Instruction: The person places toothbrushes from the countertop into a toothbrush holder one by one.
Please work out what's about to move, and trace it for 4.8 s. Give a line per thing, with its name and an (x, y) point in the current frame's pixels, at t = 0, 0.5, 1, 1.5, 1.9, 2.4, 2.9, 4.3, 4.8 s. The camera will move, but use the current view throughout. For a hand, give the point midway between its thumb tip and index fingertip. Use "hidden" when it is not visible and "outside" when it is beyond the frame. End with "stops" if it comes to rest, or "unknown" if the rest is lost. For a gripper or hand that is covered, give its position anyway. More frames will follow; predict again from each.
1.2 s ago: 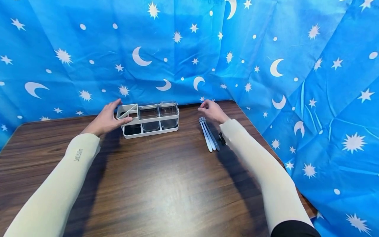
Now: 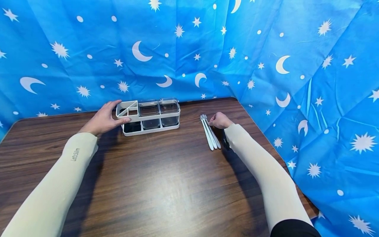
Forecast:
gray toothbrush: (214, 133) (213, 132) (216, 131) (215, 120) (203, 107) (177, 90) (145, 83) (128, 110) (128, 113)
right hand: (209, 125) (209, 125) (209, 124) (210, 111) (198, 96) (173, 83) (142, 76) (123, 104) (122, 107)

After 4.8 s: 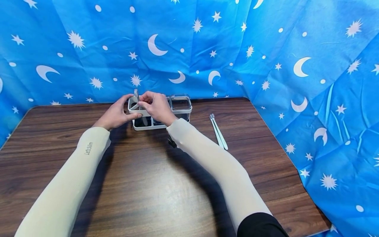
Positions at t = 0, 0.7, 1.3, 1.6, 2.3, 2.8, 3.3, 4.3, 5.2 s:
right hand: (136, 102) (136, 104) (140, 101) (153, 98) (170, 98) (183, 97) (195, 95) (211, 112) (214, 122)

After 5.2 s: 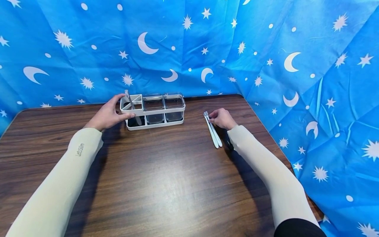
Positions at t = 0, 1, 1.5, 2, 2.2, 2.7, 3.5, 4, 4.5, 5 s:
white toothbrush: (214, 130) (218, 127) (216, 116) (210, 106) (207, 103) (198, 96) (175, 97) (146, 98) (134, 99) (136, 107)
right hand: (208, 119) (211, 117) (209, 105) (205, 97) (202, 94) (196, 87) (173, 81) (144, 85) (129, 89) (129, 97)

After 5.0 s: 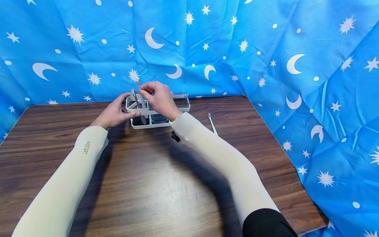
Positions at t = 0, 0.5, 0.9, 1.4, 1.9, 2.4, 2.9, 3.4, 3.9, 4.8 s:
right hand: (136, 91) (138, 99) (138, 101) (139, 101) (144, 100) (154, 97) (169, 93) (187, 95) (197, 100) (206, 111)

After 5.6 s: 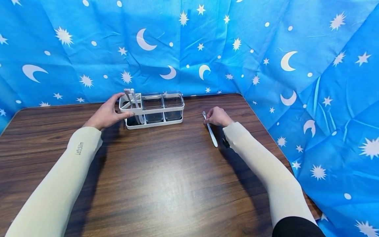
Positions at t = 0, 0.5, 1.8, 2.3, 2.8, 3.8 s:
white toothbrush: (210, 130) (210, 129) (208, 112) (195, 99) (175, 90) (139, 89)
right hand: (204, 121) (205, 123) (204, 103) (193, 88) (174, 80) (135, 82)

